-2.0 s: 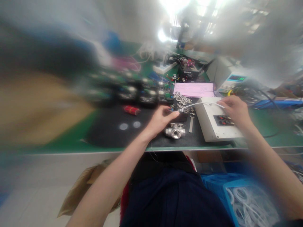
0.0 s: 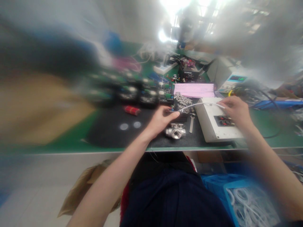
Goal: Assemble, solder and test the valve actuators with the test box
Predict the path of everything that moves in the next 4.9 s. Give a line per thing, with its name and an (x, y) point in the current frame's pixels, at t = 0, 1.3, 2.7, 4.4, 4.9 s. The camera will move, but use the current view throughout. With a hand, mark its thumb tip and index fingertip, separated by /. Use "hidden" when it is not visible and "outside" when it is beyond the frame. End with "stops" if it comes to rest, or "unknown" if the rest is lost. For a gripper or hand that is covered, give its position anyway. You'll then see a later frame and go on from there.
black valve actuator with circuit board and metal valve: (177, 119) (177, 119) (189, 119) (186, 117) (187, 116)
left hand: (178, 113)/(172, 109) (178, 113)/(172, 109) (204, 120)/(186, 113) (199, 117)/(183, 114) (199, 119)/(184, 112)

